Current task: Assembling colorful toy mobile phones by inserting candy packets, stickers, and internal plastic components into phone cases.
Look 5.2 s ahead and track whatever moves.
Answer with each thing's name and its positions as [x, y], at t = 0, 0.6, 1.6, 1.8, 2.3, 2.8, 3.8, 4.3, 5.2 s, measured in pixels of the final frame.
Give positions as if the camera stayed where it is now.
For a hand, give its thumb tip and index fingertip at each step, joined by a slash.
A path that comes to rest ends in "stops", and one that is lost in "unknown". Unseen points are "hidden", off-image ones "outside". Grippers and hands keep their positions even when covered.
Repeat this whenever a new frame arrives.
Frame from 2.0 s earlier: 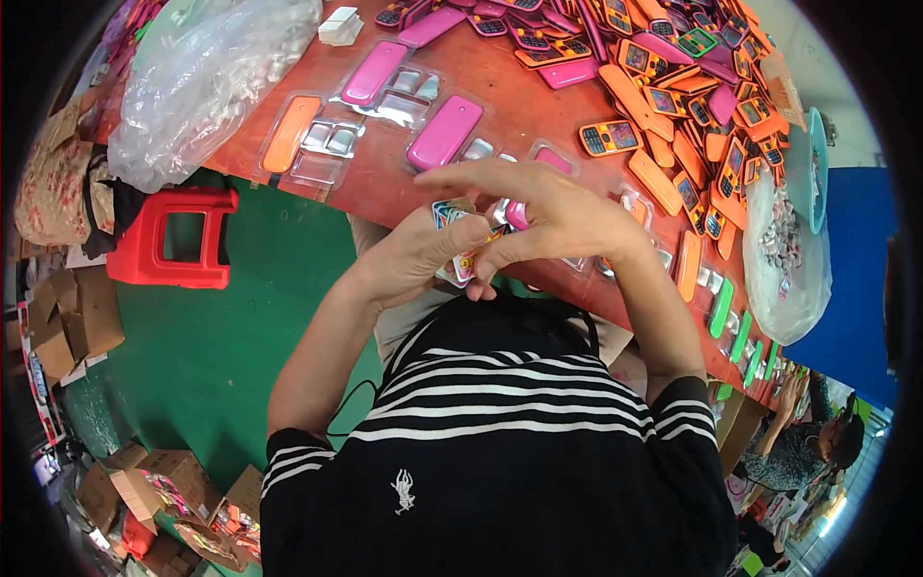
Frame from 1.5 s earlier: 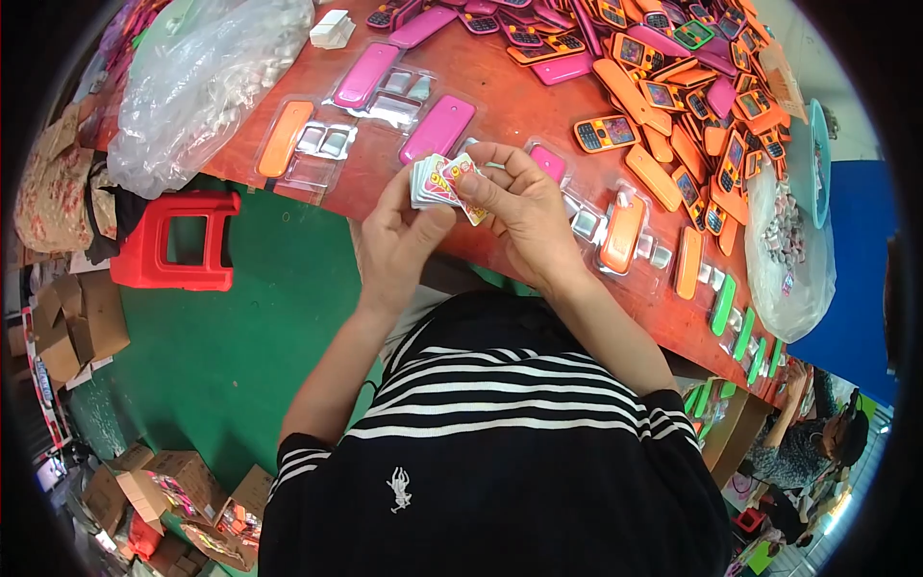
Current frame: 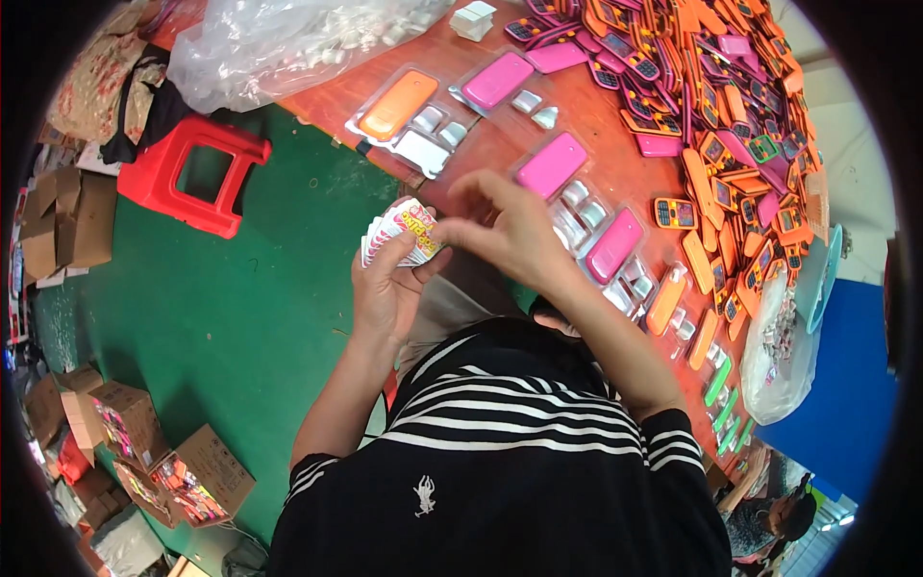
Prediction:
stack of colorful stickers: [402, 234] [453, 211] [461, 208] [491, 230] [486, 251] [531, 279] [598, 314] [609, 318] [632, 314]
white-backed sticker card: hidden [474, 213] [517, 126] stops
white-backed sticker card: hidden hidden hidden [514, 234] [564, 215] stops
white-backed sticker card: hidden hidden hidden hidden hidden [546, 283] [620, 295] stops
white-backed sticker card: hidden hidden hidden hidden hidden hidden [614, 322] [663, 341] [669, 341]
left hand: [402, 230]/[408, 204] [461, 204]/[460, 185] [465, 203]/[465, 180] [504, 235]/[503, 204] [498, 251]/[492, 220] [551, 283]/[547, 255] [611, 325]/[611, 300] [618, 324]/[618, 304] [639, 320]/[642, 300]
right hand: [441, 225]/[458, 204] [494, 198]/[496, 202] [541, 153]/[549, 133] [531, 244]/[530, 233] [573, 242]/[578, 232] [563, 289]/[561, 280] [622, 334]/[619, 326] [665, 365]/[674, 353] [769, 336]/[773, 326]

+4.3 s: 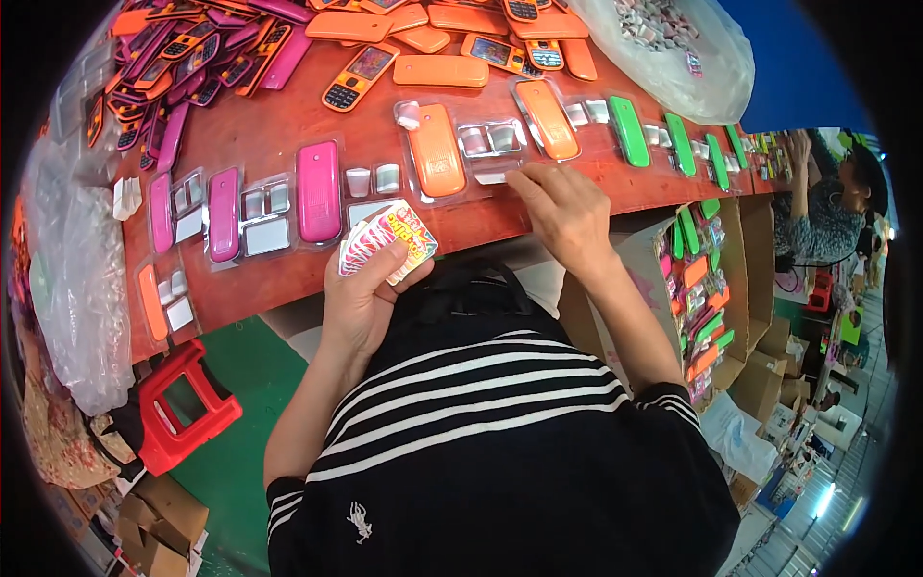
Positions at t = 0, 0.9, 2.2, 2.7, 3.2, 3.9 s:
stack of colorful stickers: [388, 242] [401, 214] [581, 185] [615, 179] [647, 190] [671, 183]
white-backed sticker card: hidden hidden [603, 191] [657, 158] [667, 157] [667, 157]
white-backed sticker card: hidden hidden hidden hidden [665, 199] [709, 179]
left hand: [394, 242]/[393, 214] [405, 215]/[407, 183] [600, 191]/[596, 177] [629, 183]/[625, 170] [662, 196]/[654, 184] [689, 185]/[679, 183]
right hand: [530, 190]/[517, 174] [623, 31]/[621, 17] [614, 200]/[607, 196] [672, 185]/[669, 163] [671, 204]/[665, 192] [718, 187]/[717, 180]

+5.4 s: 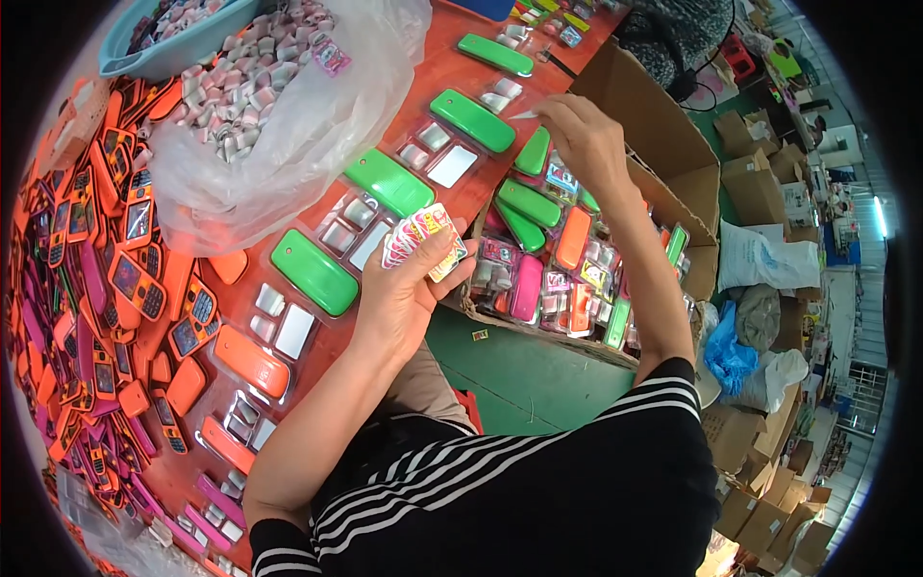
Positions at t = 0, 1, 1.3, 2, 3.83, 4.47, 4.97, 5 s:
stack of colorful stickers: [424, 241] [448, 214] [448, 224] [409, 215] [189, 553] [184, 547] stops
white-backed sticker card: hidden [550, 50] [530, 42] [527, 51] stops
blue plastic scoop: hidden hidden hidden hidden hidden [71, 101] [191, 12] [190, 13]
left hand: [436, 234]/[438, 214] [459, 213]/[457, 198] [460, 227]/[454, 205] [393, 210]/[409, 187] [187, 549]/[189, 544] [181, 542]/[179, 541] [113, 505]/[113, 511] [101, 490]/[99, 494]
right hand: [546, 124]/[538, 113] [559, 76]/[550, 65] [546, 53]/[536, 45] [546, 54]/[540, 42] [231, 515]/[226, 507] [186, 352]/[190, 345] outside outside

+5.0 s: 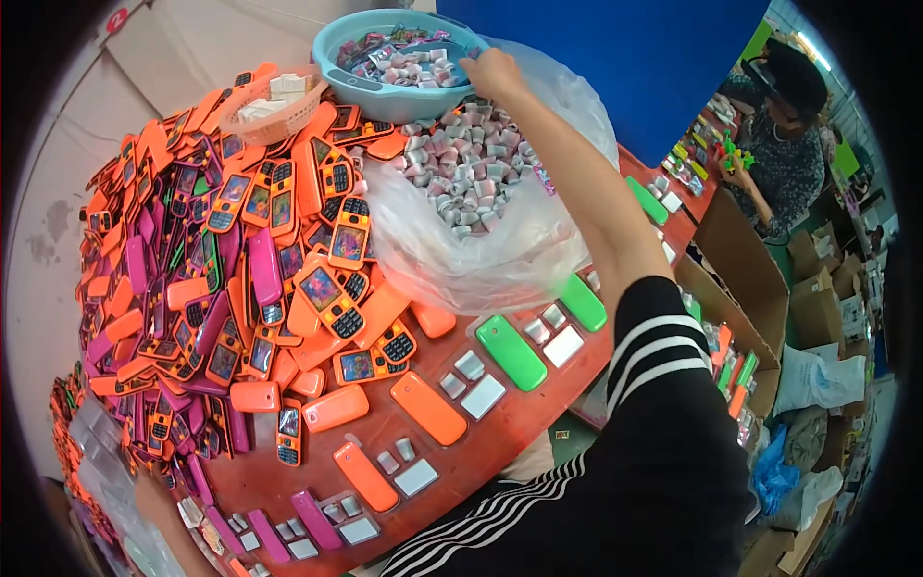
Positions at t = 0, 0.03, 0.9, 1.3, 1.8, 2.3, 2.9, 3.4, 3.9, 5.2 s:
blue plastic scoop: [421, 68] [418, 68] [495, 165] [488, 167] [500, 169] stops
bunch of candy packets: hidden hidden [415, 80] [388, 53] [398, 49] [505, 177] [579, 314] [586, 324] [612, 295] [607, 333]
blue candy packet: hidden hidden hidden hidden hidden [593, 181] [677, 253] stops
green candy packet: hidden hidden hidden hidden hidden hidden hidden hidden [646, 283] [675, 203]
left hand: [149, 468]/[144, 472] [146, 449]/[139, 451] [414, 103]/[402, 63] [392, 49]/[395, 43] [394, 35]/[395, 25] [489, 159]/[490, 143] [571, 299]/[573, 279] [585, 308]/[585, 291] [607, 278]/[606, 262] [610, 319]/[610, 305]
right hand: [459, 64]/[469, 67] [453, 65]/[465, 67] [541, 160]/[544, 168] [535, 161]/[538, 165] [533, 131]/[537, 127] [574, 177]/[567, 176] [666, 242]/[667, 240] [669, 239]/[674, 236] [649, 282]/[644, 281] [628, 283]/[621, 281]

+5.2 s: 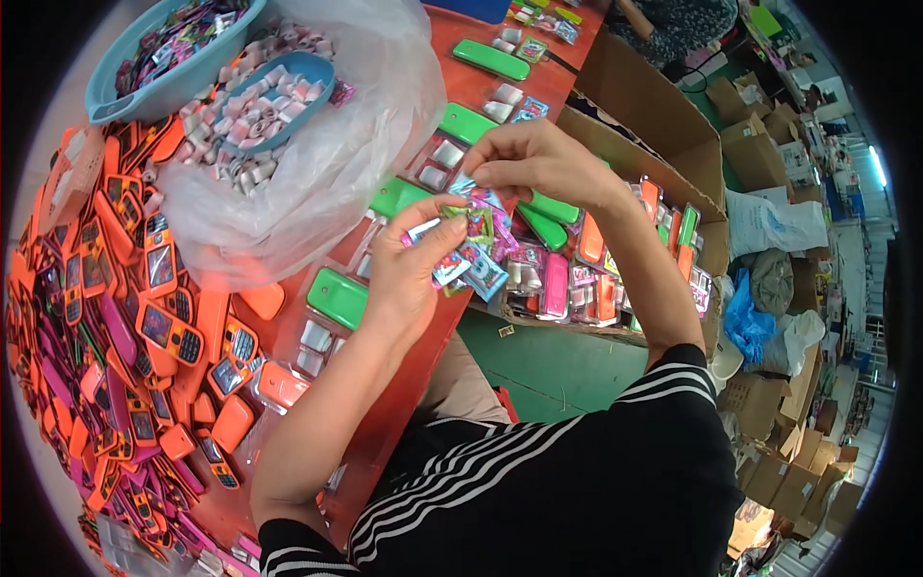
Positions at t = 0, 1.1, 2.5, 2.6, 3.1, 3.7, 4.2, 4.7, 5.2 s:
bunch of candy packets: [464, 242] [395, 324] [307, 432] [305, 434] [306, 446] [285, 505] [294, 509] [298, 553] [316, 559]
light blue candy packet: [464, 188] [460, 248] [460, 248] [460, 248] [460, 248] [460, 248] hidden hidden hidden
candy packet: hidden [429, 277] [466, 183] [466, 183] [466, 183] [466, 183] [466, 183] hidden hidden
blue candy packet: hidden hidden [354, 344] [353, 343] [346, 355] [338, 369] stops
blue candy packet: hidden hidden hidden hidden [326, 439] [328, 445] [325, 455] [322, 465] [318, 476]
green candy packet: hidden hidden hidden hidden [331, 471] [298, 510] [309, 523] [293, 527] [312, 522]
left hand: [460, 224]/[460, 204] [374, 311]/[368, 291] [283, 429]/[276, 410] [280, 434]/[272, 415] [279, 448]/[274, 430] [264, 508]/[254, 495] [272, 514]/[264, 501] [288, 558]/[279, 552] [304, 563]/[295, 554]
right hand: [477, 168]/[470, 168] [432, 274]/[427, 270] [357, 324]/[348, 310] [357, 324]/[346, 309] [326, 438]/[322, 417] [327, 438]/[319, 428] [301, 505]/[296, 488] [289, 510]/[284, 502] [322, 511]/[320, 503]

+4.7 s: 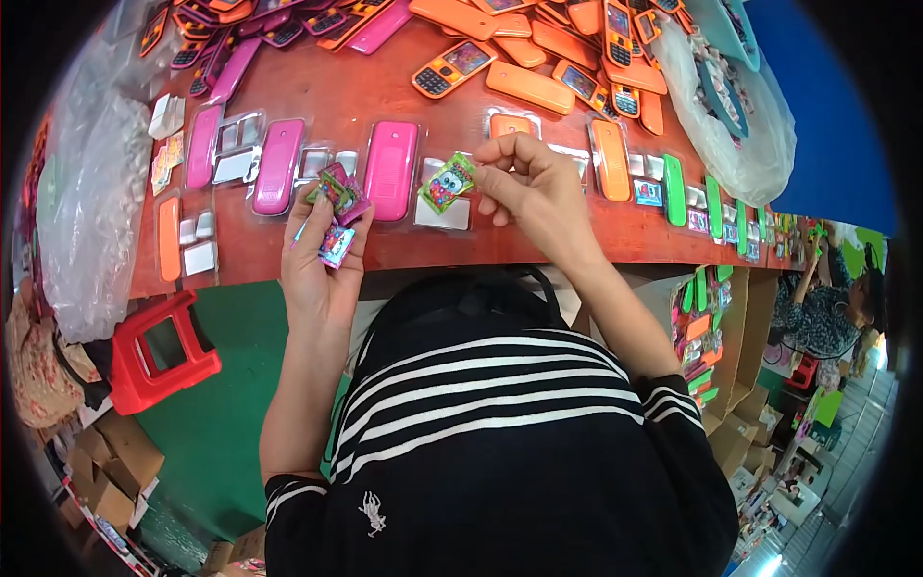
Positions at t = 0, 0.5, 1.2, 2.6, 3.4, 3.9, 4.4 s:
bunch of candy packets: [333, 212] [339, 244] [316, 265] [248, 261] [233, 276] [232, 278] [228, 289]
green candy packet: [448, 182] [434, 210] hidden hidden [407, 226] [407, 226] hidden
purple candy packet: hidden [361, 234] [342, 251] hidden [338, 195] [338, 195] hidden
green candy packet: hidden [334, 218] [303, 245] [222, 237] [235, 167] [223, 168] [202, 184]
purple candy packet: hidden hidden hidden [259, 248] [232, 255] [232, 255] [220, 262]
left hand: [319, 199]/[313, 184] [322, 228]/[321, 210] [297, 249]/[296, 232] [227, 252]/[228, 233] [218, 268]/[210, 258] [218, 267]/[211, 260] [209, 274]/[203, 265]
right hand: [476, 171]/[475, 162] [459, 219]/[467, 211] [346, 254]/[339, 233] [237, 217]/[243, 213] [248, 151]/[261, 135] [237, 161]/[232, 156] [208, 251]/[211, 242]

